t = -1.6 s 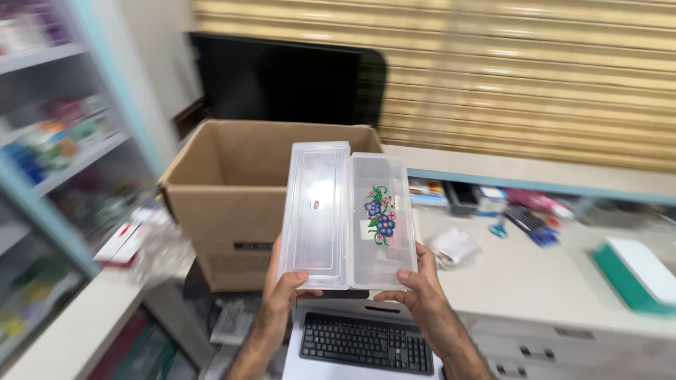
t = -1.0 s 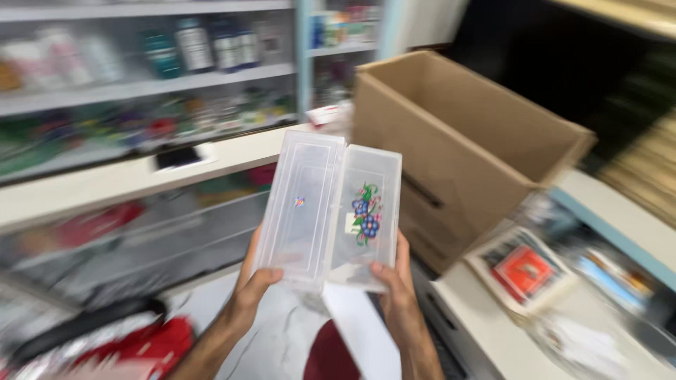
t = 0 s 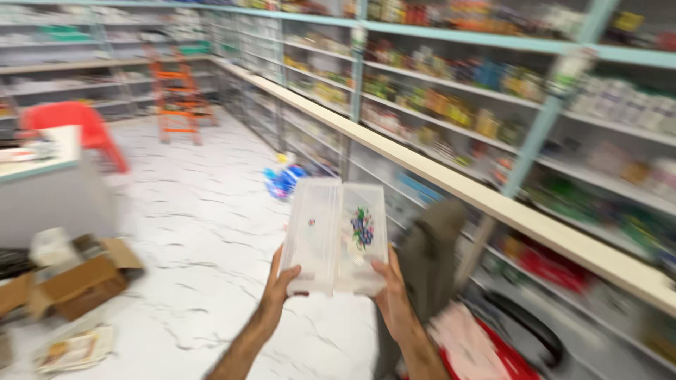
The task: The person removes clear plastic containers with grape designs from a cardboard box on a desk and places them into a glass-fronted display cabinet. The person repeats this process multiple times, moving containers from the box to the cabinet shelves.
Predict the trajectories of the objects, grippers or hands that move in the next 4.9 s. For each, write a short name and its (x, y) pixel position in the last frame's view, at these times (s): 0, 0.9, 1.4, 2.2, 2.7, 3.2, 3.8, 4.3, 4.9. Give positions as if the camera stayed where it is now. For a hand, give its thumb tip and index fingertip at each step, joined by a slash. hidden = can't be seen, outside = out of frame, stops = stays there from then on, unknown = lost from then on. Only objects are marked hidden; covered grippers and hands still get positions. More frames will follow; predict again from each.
clear plastic container with small sticker: (312, 234) (198, 152) (197, 118) (158, 93) (150, 75) (123, 62) (88, 57) (40, 58) outside
clear plastic container with purple floral design: (362, 236) (226, 136) (218, 105) (172, 77) (161, 60) (135, 49) (100, 46) (52, 48) outside
left hand: (296, 266)/(291, 242) (197, 164)/(186, 164) (195, 124)/(187, 126) (158, 98)/(152, 100) (149, 80)/(144, 81) (124, 67)/(118, 68) (91, 62)/(83, 62) (48, 61)/(38, 65) outside
right hand: (376, 262)/(375, 241) (237, 141)/(236, 139) (224, 107)/(226, 106) (178, 77)/(178, 79) (167, 61)/(167, 62) (141, 50)/(140, 51) (107, 47)/(105, 48) (60, 48)/(55, 49) outside

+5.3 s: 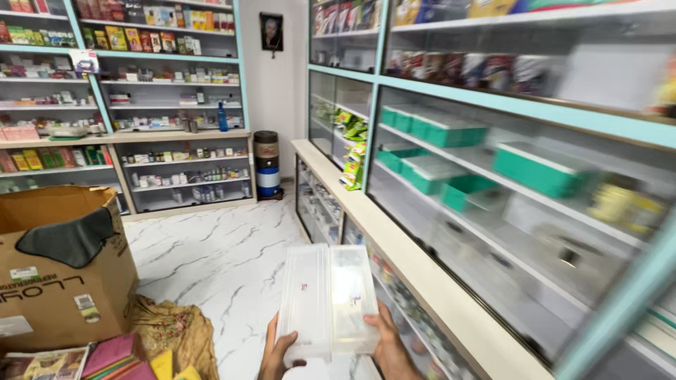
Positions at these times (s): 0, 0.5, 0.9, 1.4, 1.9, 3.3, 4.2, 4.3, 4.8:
clear plastic container with small sticker: (305, 300) (269, 202) (285, 160) (309, 141) (325, 135) (331, 99) (348, 91) stops
clear plastic container with purple floral design: (353, 298) (298, 194) (303, 146) (329, 96) (345, 86) hidden hidden hidden hidden
left hand: (295, 330)/(284, 311) (261, 215)/(257, 210) (275, 170)/(275, 167) (295, 148)/(302, 146) (312, 138)/(324, 139) (319, 105)/(331, 109) (329, 108)/(331, 107) (330, 110)/(332, 109) (328, 121)/(329, 121)
right hand: (366, 319)/(363, 298) (308, 199)/(304, 201) (307, 147)/(313, 149) (331, 101)/(332, 103) (345, 81)/(353, 87) (352, 86)/(357, 91) (343, 100)/(353, 102) stops

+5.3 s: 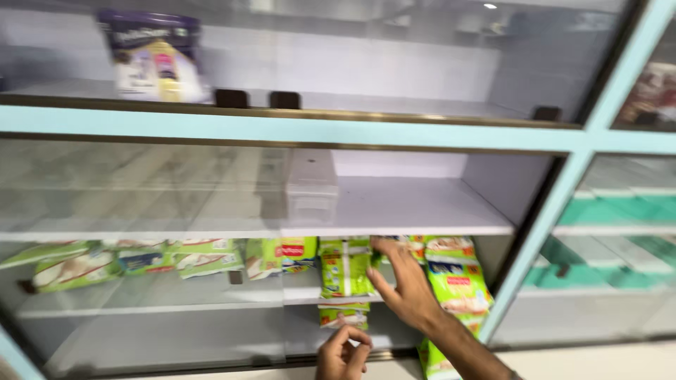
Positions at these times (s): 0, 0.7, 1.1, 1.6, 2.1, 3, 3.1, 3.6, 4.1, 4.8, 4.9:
left hand: (367, 345)/(368, 345) outside outside outside outside unknown
right hand: (370, 274)/(374, 243) outside/(639, 357) outside outside outside unknown

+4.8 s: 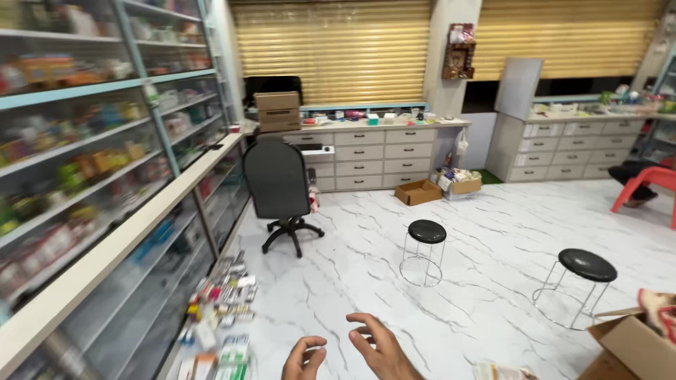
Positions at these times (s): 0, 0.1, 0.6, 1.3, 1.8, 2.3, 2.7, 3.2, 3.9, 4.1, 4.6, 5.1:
left hand: (322, 349)/(322, 345) (322, 309)/(322, 303) (345, 208)/(346, 208) (338, 163)/(338, 164) (329, 136)/(330, 138) (305, 117)/(304, 119) (288, 93)/(285, 91) (281, 94)/(277, 93) (278, 101)/(273, 106) (276, 106)/(273, 108) (273, 116)/(269, 114) (270, 117)/(265, 120)
right hand: (349, 330)/(348, 319) (343, 292)/(343, 286) (364, 201)/(364, 198) (343, 151)/(342, 149) (341, 133)/(341, 134) (313, 108)/(312, 108) (295, 91)/(294, 88) (286, 96)/(290, 95) (290, 104)/(291, 103) stops

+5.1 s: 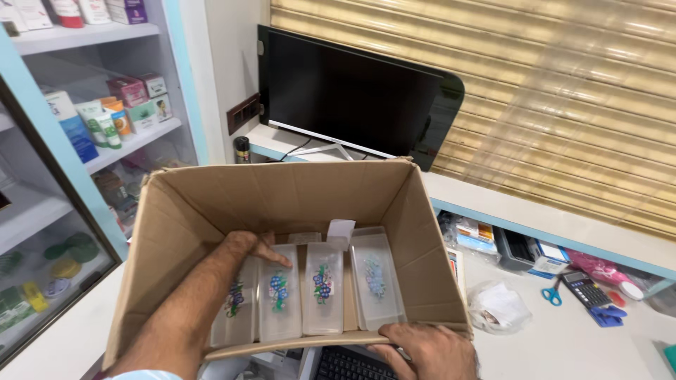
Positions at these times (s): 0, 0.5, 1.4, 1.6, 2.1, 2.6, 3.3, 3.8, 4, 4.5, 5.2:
large open cardboard box: (290, 259) (282, 266) (288, 263) (284, 265) (298, 255) (334, 250) (307, 242) stops
clear plastic container with blue floral design: (279, 291) (275, 298) (277, 294) (274, 295) (301, 244) (346, 141) (398, 151) (557, 259) (664, 343) outside outside
clear plastic container with purple floral design: (236, 301) (230, 305) (225, 311) (222, 317) (244, 267) (304, 207) (338, 259) outside outside outside outside
left hand: (286, 267)/(271, 247) (279, 261)/(267, 244) (272, 262)/(266, 259) (274, 263)/(261, 257) (301, 218)/(283, 191) (312, 122)/(281, 77) (292, 123)/(305, 85) (460, 255)/(475, 240) (586, 355)/(562, 332) outside outside
right hand: (373, 352)/(384, 333) (373, 353)/(380, 330) (376, 332)/(386, 314) (372, 331)/(381, 313) (378, 307)/(386, 297) (381, 239)/(397, 234) (416, 254)/(436, 207) outside/(637, 349) outside outside outside

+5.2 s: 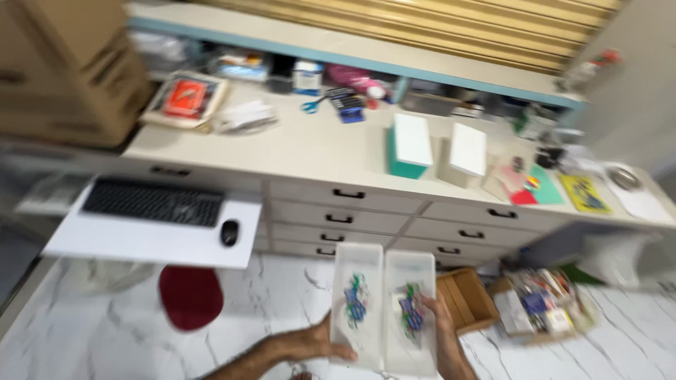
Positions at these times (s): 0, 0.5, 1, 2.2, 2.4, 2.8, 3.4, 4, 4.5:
clear plastic container with blue floral design: (357, 304) (227, 368) hidden hidden hidden hidden hidden hidden hidden
clear plastic container with purple floral design: (410, 312) (283, 322) outside hidden hidden hidden hidden hidden hidden
left hand: (352, 358)/(343, 297) outside/(206, 372) unknown
right hand: (427, 301)/(422, 293) (311, 325)/(289, 297) outside unknown

